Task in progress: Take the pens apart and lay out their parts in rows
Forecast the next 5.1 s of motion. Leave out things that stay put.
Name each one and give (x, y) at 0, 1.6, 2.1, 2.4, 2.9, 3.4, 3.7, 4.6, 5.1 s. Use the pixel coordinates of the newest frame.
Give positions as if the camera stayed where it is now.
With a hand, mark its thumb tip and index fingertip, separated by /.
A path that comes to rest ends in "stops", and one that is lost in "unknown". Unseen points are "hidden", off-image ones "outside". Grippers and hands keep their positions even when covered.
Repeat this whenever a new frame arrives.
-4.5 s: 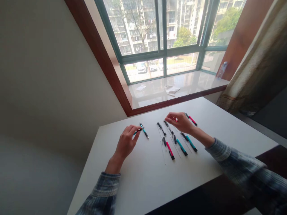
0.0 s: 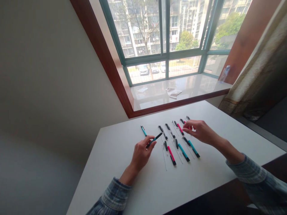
left hand: (155, 142)/(155, 140) (155, 141)/(156, 144) (155, 141)/(156, 144) (155, 141)/(156, 144) (151, 138)/(150, 144) (156, 141)/(154, 146) (157, 142)/(155, 146) (156, 140)/(152, 148) (155, 140)/(152, 147)
right hand: (183, 130)/(184, 132) (195, 156)/(188, 153) unknown

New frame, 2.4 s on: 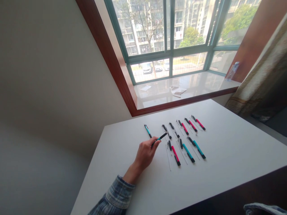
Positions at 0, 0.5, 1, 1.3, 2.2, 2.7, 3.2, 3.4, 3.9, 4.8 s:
left hand: (159, 141)/(160, 144) (155, 138)/(154, 145) (160, 142)/(158, 146) (161, 142)/(159, 146) (159, 141)/(156, 149) (159, 140)/(156, 148) stops

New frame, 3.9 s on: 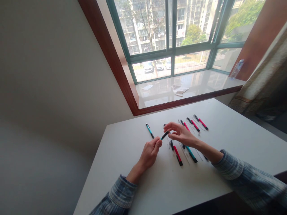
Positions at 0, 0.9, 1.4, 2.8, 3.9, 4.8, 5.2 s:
teal pen barrel with black end: (162, 139) (162, 138) (163, 139) (160, 143) (169, 144) stops
black pen grip section: hidden hidden hidden (193, 115) (210, 136) (209, 136) (208, 137)
thin pen ink refill: hidden hidden hidden (159, 135) (168, 135) (168, 135) (167, 137)
left hand: (162, 140)/(160, 149) (161, 140)/(161, 148) (162, 140)/(162, 148) (162, 145)/(164, 145) (171, 146)/(172, 146) stops
right hand: (167, 136)/(165, 131) (167, 134)/(166, 129) (167, 136)/(165, 129) (196, 119)/(197, 115) (213, 140)/(212, 138) (211, 141)/(209, 138) (209, 142)/(208, 136)

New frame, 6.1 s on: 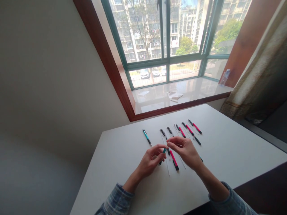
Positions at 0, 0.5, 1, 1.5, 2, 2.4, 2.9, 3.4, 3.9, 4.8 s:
teal pen barrel with black end: (164, 152) (163, 151) (165, 152) (166, 151) (168, 152) (169, 155) (163, 154) (168, 149) (164, 158) (171, 158)
thin pen ink refill: (166, 145) (165, 144) hidden hidden hidden (172, 149) (197, 138) (202, 149) (202, 148) (206, 149)
left hand: (166, 154)/(168, 149) (165, 152)/(167, 150) (167, 153)/(169, 150) (168, 152)/(169, 149) (170, 154)/(172, 151) (170, 158)/(172, 156) (166, 155)/(169, 156) (168, 151)/(169, 149) (169, 151)/(168, 151) (166, 149)/(164, 150)
right hand: (167, 144)/(166, 144) (197, 135)/(195, 132) (197, 140)/(195, 137) (197, 140)/(195, 137) (182, 149)/(180, 145) (172, 150)/(170, 152) (200, 142)/(200, 139) (208, 155)/(207, 154) (208, 154)/(205, 154) (192, 162)/(191, 157)

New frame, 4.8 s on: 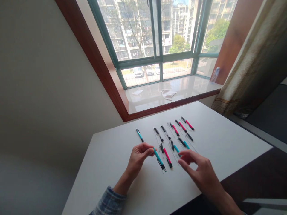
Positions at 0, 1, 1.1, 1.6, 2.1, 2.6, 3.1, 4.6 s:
teal pen barrel with black end: (159, 159) (162, 151) (164, 151) (202, 141) (200, 143) (197, 143) (194, 142) (194, 142)
left hand: (154, 149)/(153, 150) (158, 154)/(158, 153) (157, 153)/(158, 152) (159, 152)/(158, 151) (159, 153)/(157, 153) (160, 153)/(158, 153) (164, 160)/(161, 160) (135, 144)/(144, 139)
right hand: (181, 161)/(180, 156) (169, 149)/(169, 146) (172, 150)/(173, 149) (209, 144)/(212, 144) (204, 150)/(205, 147) (201, 150)/(200, 147) (177, 160)/(174, 159) (196, 142)/(198, 142)

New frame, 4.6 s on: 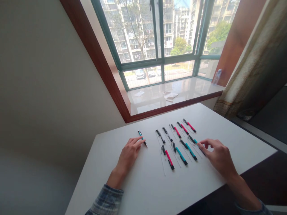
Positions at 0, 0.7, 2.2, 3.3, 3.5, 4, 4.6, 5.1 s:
teal pen with black grip: (142, 138) (137, 134) (145, 138) (144, 140) (144, 140) (145, 142) (146, 142) (144, 140)
left hand: (138, 146)/(146, 141) (136, 137)/(139, 134) (145, 140)/(147, 138) (145, 139)/(148, 139) (146, 140)/(148, 141) (147, 141)/(149, 141) (147, 141)/(149, 141) (146, 140)/(149, 138)
right hand: (199, 144)/(200, 145) (147, 134)/(156, 138) (151, 133)/(152, 136) (152, 133)/(150, 134) (151, 135)/(151, 135) (176, 128)/(175, 125) (195, 133)/(192, 132) (160, 131)/(170, 136)

